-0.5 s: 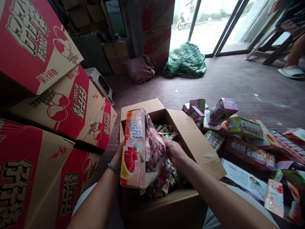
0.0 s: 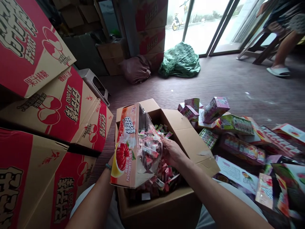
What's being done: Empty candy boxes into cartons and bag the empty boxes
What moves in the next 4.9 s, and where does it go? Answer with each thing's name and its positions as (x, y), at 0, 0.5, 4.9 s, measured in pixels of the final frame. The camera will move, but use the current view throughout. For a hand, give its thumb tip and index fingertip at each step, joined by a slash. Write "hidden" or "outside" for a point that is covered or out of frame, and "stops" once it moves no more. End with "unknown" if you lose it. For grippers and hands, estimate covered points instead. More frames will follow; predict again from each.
orange and pink candy box: (135, 146) (223, 137) hidden
green lime candy box: (208, 137) hidden (141, 136)
right hand: (158, 136)/(157, 140) (252, 127)/(246, 133) (154, 139)/(154, 139)

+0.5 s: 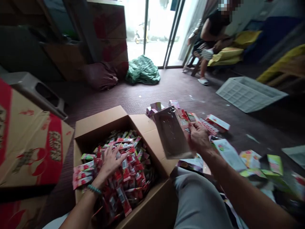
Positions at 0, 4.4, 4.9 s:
green lime candy box: hidden (102, 149) (132, 144)
left hand: (126, 154)/(123, 145) (80, 147)/(95, 142) unknown
right hand: (187, 122)/(186, 127) (120, 147)/(121, 148) unknown

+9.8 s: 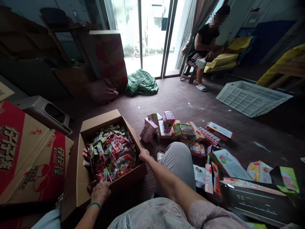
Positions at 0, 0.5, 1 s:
open brown cardboard carton: (109, 156) (116, 152) (122, 140)
right hand: (141, 157)/(140, 151) (150, 161)/(150, 152) (180, 126)/(180, 126)

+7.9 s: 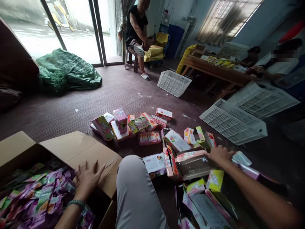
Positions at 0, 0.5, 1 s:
right hand: (203, 150)/(209, 151) (137, 131)/(128, 123) (142, 134)/(136, 121)

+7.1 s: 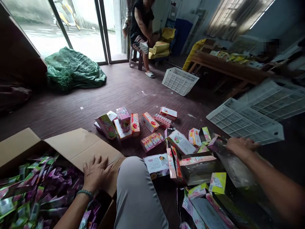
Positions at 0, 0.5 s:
green lime candy box: (232, 164) (219, 143)
left hand: (110, 165)/(107, 158) (111, 168)/(107, 168)
right hand: (223, 141)/(231, 141) (148, 148)/(142, 139)

